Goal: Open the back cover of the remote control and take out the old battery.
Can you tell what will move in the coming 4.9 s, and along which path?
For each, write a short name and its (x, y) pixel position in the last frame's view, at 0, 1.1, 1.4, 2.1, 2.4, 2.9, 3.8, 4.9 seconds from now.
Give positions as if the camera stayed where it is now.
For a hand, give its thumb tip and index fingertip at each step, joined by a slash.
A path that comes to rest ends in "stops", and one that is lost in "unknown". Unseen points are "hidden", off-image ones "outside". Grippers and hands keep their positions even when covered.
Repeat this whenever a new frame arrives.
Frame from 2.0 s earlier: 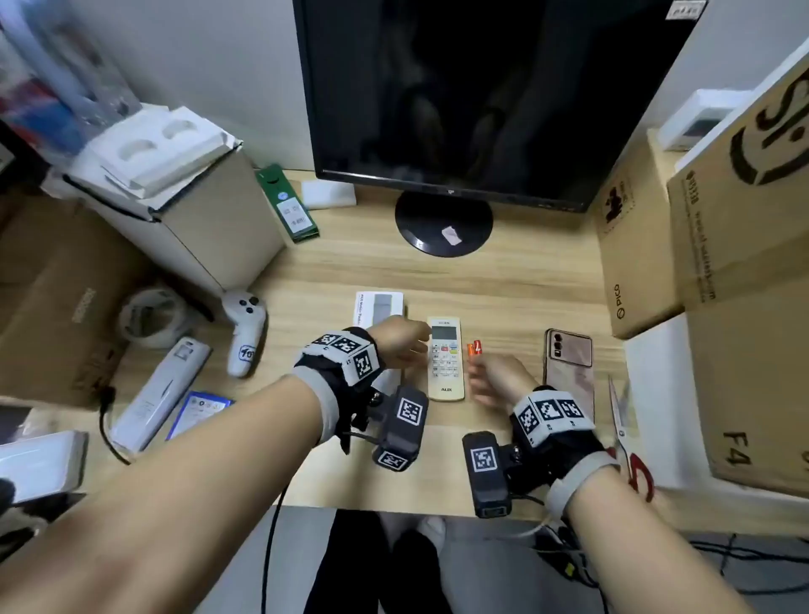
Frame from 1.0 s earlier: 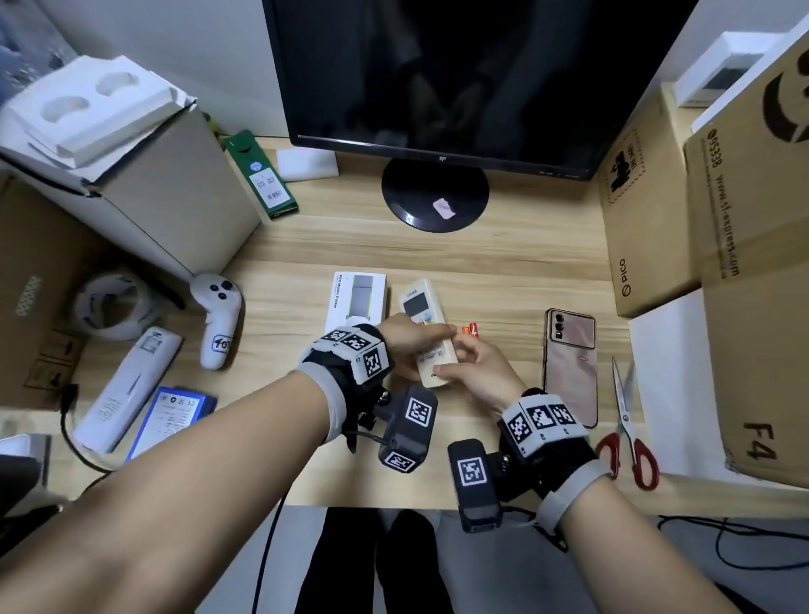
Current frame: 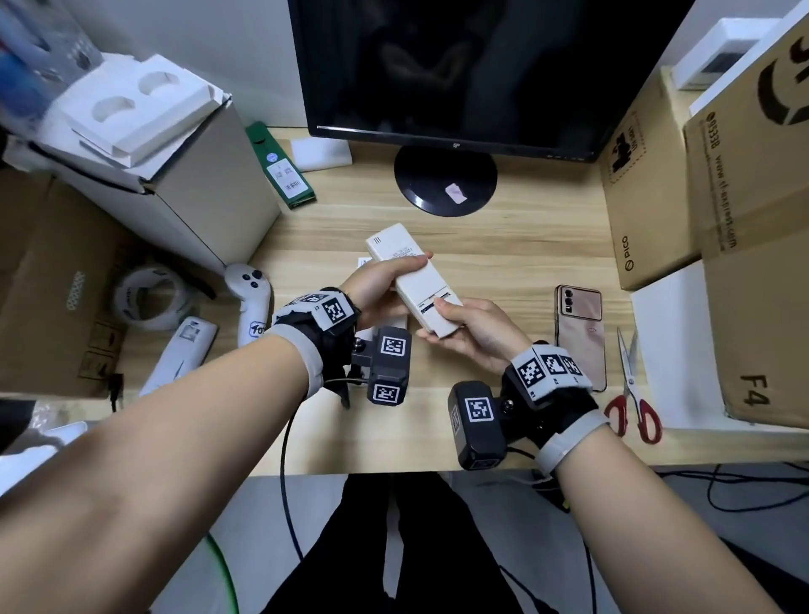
white remote control: (415, 280) (418, 284) (415, 275) (423, 263) (434, 284) (434, 302) (436, 296) (430, 265)
white battery cover: (441, 317) (473, 338) stops
purple battery: hidden (434, 323) (438, 308) (463, 277) (475, 276) (473, 288) (496, 305) hidden
purple battery: hidden (432, 316) (434, 302) (454, 274) (468, 278) (468, 289) (466, 277) hidden
left hand: (425, 258)/(435, 255) (423, 274)/(425, 273) (417, 265)/(420, 265) (412, 264)/(410, 259) (430, 300)/(419, 281) (447, 311)/(439, 309) (430, 320)/(427, 299) (429, 250)/(433, 243)
right hand: (433, 302)/(423, 305) (426, 324)/(435, 296) (428, 317)/(435, 303) (462, 262)/(466, 253) (463, 262)/(467, 254) (464, 273)/(463, 269) (492, 289)/(478, 275) (412, 307)/(420, 301)

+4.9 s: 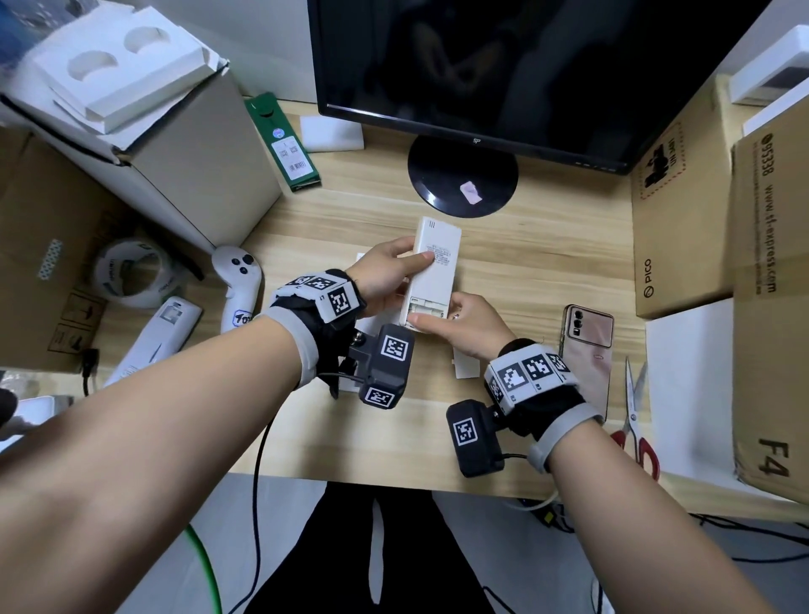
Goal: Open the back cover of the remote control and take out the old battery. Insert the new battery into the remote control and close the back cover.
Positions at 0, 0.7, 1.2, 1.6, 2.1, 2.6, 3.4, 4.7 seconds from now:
white remote control: (431, 272) (439, 274) (426, 281) (417, 282) (401, 273) (402, 279) (424, 284) (422, 283)
purple battery: hidden hidden (463, 330) (476, 345) (443, 352) hidden hidden hidden
purple battery: hidden hidden (447, 316) (464, 326) (438, 346) hidden hidden hidden
orange battery: hidden hidden hidden hidden (485, 326) (476, 317) (462, 300) (424, 314)
left hand: (432, 256)/(438, 248) (444, 261)/(447, 247) (429, 262)/(434, 253) (413, 260)/(420, 258) (395, 253)/(401, 248) (397, 256)/(404, 252) (421, 263)/(427, 256) (419, 261)/(427, 258)
right hand: (406, 316)/(416, 310) (413, 316)/(416, 329) (459, 301)/(448, 305) (469, 317)/(466, 323) (441, 335)/(432, 324) (475, 316)/(472, 309) (459, 308)/(467, 304) (436, 302)/(428, 305)

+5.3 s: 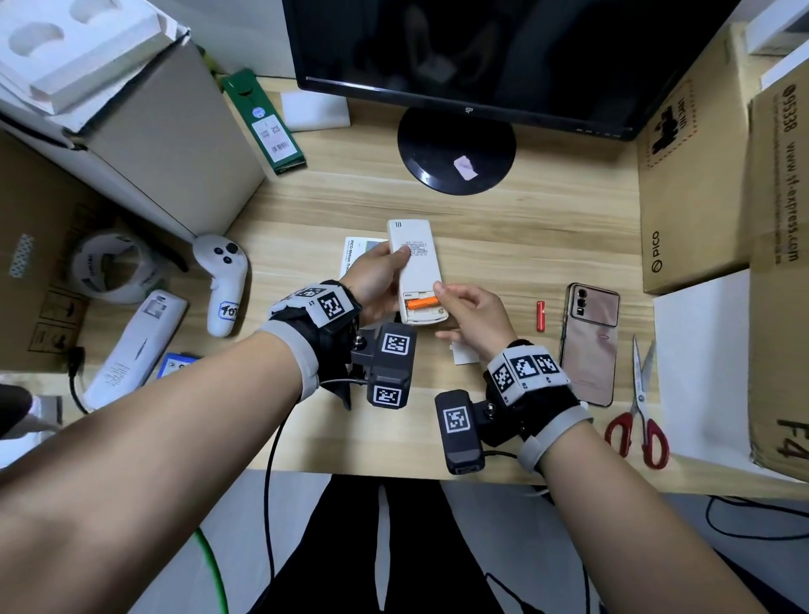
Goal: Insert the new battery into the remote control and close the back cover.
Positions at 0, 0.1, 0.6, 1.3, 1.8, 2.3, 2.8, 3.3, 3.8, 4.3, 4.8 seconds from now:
white remote control: (417, 271) (419, 272) (425, 263) (424, 247) (413, 241) (422, 252) (430, 253) (440, 250) (442, 248) (438, 247) (405, 242)
orange battery: (422, 303) (420, 305) (430, 294) (428, 283) (425, 275) (416, 279) (410, 276) (427, 274) (444, 273) (431, 281) (420, 275)
red battery: (540, 315) (540, 315) (540, 315) (524, 299) (456, 275) (435, 272) (416, 287) (419, 277) (443, 277) (428, 288) (423, 281)
left hand: (410, 251)/(419, 250) (422, 263)/(426, 255) (426, 301)/(429, 247) (428, 251)/(427, 231) (416, 242)/(412, 224) (420, 243)/(414, 242) (412, 230)/(444, 255) (439, 261)/(457, 250) (440, 274)/(454, 249) (440, 252)/(437, 240) (412, 246)/(405, 233)
right hand: (432, 286)/(433, 292) (431, 288)/(423, 298) (434, 277)/(438, 293) (521, 300)/(519, 305) (459, 278)/(451, 262) (432, 268)/(431, 261) (412, 278)/(414, 269) (411, 284)/(413, 259) (465, 253)/(442, 262) (459, 267)/(450, 271) (455, 345)/(472, 339)

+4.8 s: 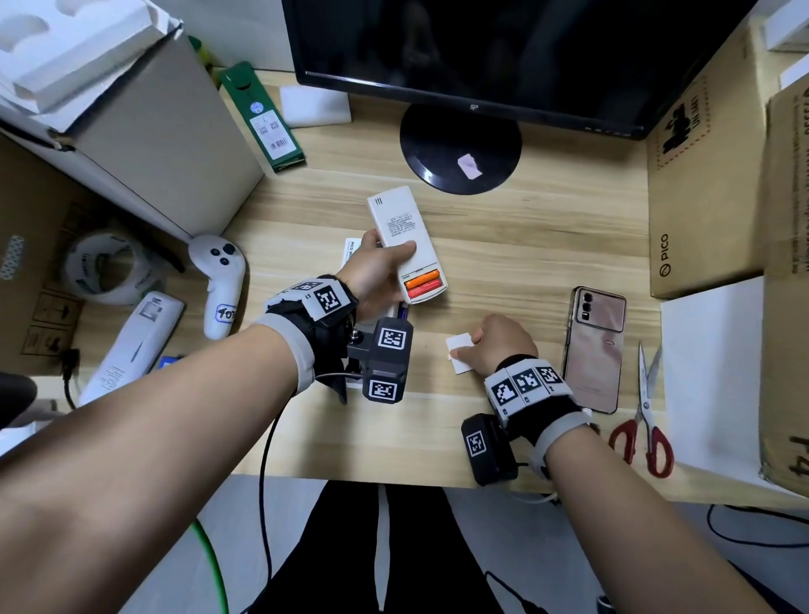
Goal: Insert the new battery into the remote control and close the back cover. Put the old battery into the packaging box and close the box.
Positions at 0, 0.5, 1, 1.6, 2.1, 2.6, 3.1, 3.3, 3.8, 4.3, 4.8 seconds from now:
white remote control: (407, 244) (400, 251) (405, 258) (403, 257) (399, 253) (413, 257) (415, 252) (426, 278) (468, 320) (466, 320) (425, 345)
white battery cover: (460, 351) (460, 344) (445, 286) (440, 285) (441, 278) (451, 280) (446, 278) hidden hidden hidden hidden
white packaging box: (353, 256) (353, 256) (353, 256) (353, 256) (353, 256) (353, 256) (353, 256) (353, 256) (353, 256) (365, 302) (361, 257)
left hand: (414, 249)/(406, 235) (411, 254)/(411, 238) (418, 249)/(418, 244) (416, 247)/(418, 241) (414, 240)/(417, 235) (425, 240)/(426, 235) (428, 238)/(432, 233) (446, 253)/(447, 255) (362, 245)/(381, 236) (399, 286)/(334, 241) (362, 223)/(327, 199)
right hand: (457, 350)/(474, 343) (453, 351)/(475, 340) (450, 290)/(454, 285) (444, 287)/(461, 284) (450, 273)/(455, 291) (462, 280)/(452, 278) (449, 275)/(450, 277) (420, 300)/(449, 255) (463, 318)/(462, 319) (469, 315)/(497, 306) (409, 275)/(400, 279)

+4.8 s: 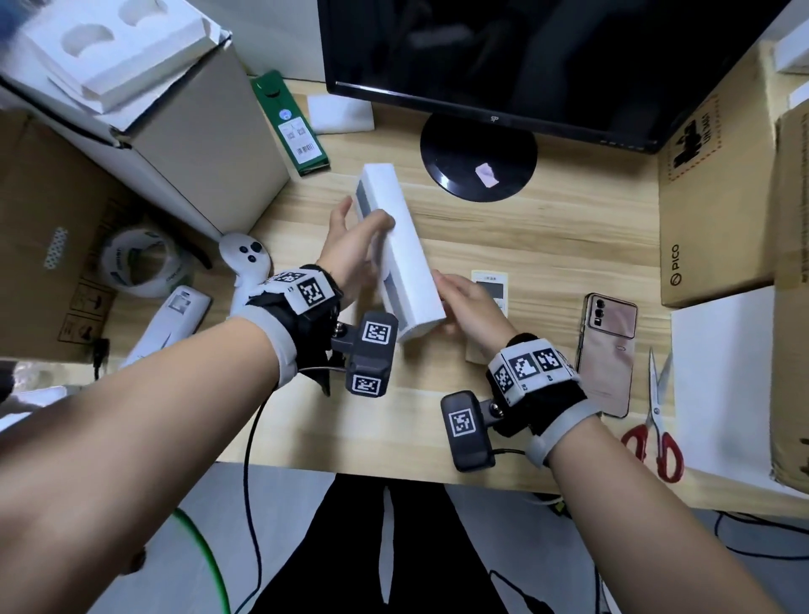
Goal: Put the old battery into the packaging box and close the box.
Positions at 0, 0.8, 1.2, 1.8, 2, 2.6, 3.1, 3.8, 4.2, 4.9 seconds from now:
purple battery: (421, 315) (421, 315) (421, 315) (419, 312) (419, 311) (417, 307) (414, 294) (408, 266) (453, 287) (451, 247)
purple battery: (417, 314) (417, 314) (417, 314) (415, 313) (414, 312) (412, 310) (409, 305) (402, 291) (434, 296) (421, 266)
white packaging box: (399, 252) (406, 257) (393, 221) (422, 248) (415, 256) (399, 235) (397, 231) (403, 243) (404, 242) (397, 224)
left hand: (388, 224)/(353, 202) (376, 232)/(353, 205) (412, 241)/(371, 204) (383, 231)/(358, 192) (348, 201)/(362, 227) (338, 219)/(331, 207) (342, 239)/(355, 230) (360, 245)/(360, 223) (354, 241)/(357, 229) (350, 252)/(340, 220)
right hand: (431, 276)/(421, 280) (478, 245)/(459, 257) (460, 212)/(454, 186) (511, 203)/(499, 187) (507, 214)/(506, 200) (411, 304)/(436, 310) (426, 309)/(438, 308) (416, 274)/(400, 288) (455, 292)/(440, 275) (457, 254)/(463, 263)

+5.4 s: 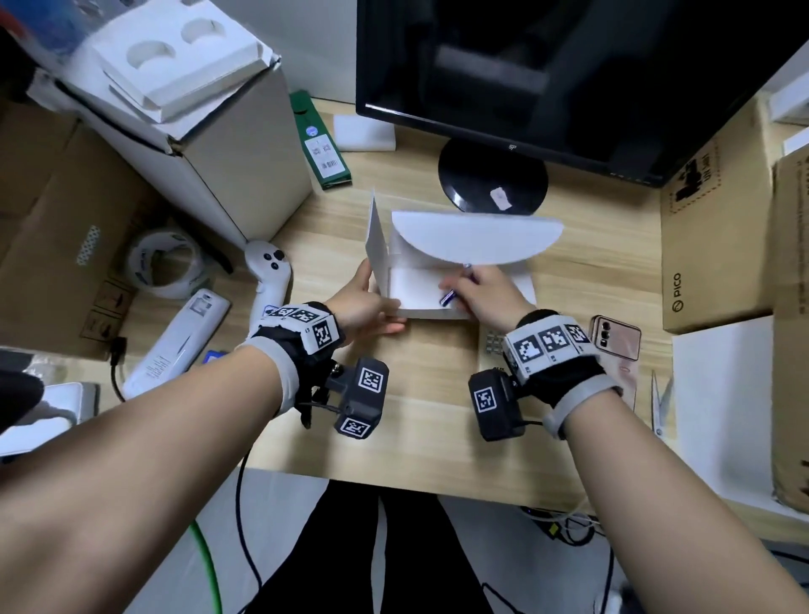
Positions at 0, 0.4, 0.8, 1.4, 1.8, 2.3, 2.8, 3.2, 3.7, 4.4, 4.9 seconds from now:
purple battery: (466, 272) (440, 269) (412, 265) (412, 265) (412, 265) (412, 265) hidden hidden hidden hidden hidden
purple battery: (449, 296) (406, 271) (406, 271) (406, 271) (406, 271) (406, 271) hidden hidden hidden hidden hidden
white packaging box: (455, 268) (464, 271) (458, 265) (447, 260) (444, 251) (452, 272) (445, 279) (437, 268) (426, 266) (449, 257) (436, 274)
left hand: (398, 307)/(389, 258) (404, 310)/(397, 257) (394, 309)/(390, 254) (371, 287)/(378, 264) (396, 249)/(378, 225) (403, 292)/(412, 268) (393, 275)/(394, 267) (380, 252)/(375, 236) (384, 228)/(397, 236) (451, 271)/(461, 262) (441, 250)/(460, 278)
right hand: (451, 277)/(441, 292) (454, 281)/(446, 299) (474, 254)/(470, 257) (505, 220)/(516, 223) (496, 223)/(505, 220) (499, 228)/(501, 225) (485, 267)/(464, 274) (533, 263)/(544, 286) (456, 308)/(458, 254) (448, 274)/(473, 231) (446, 265)/(438, 278)

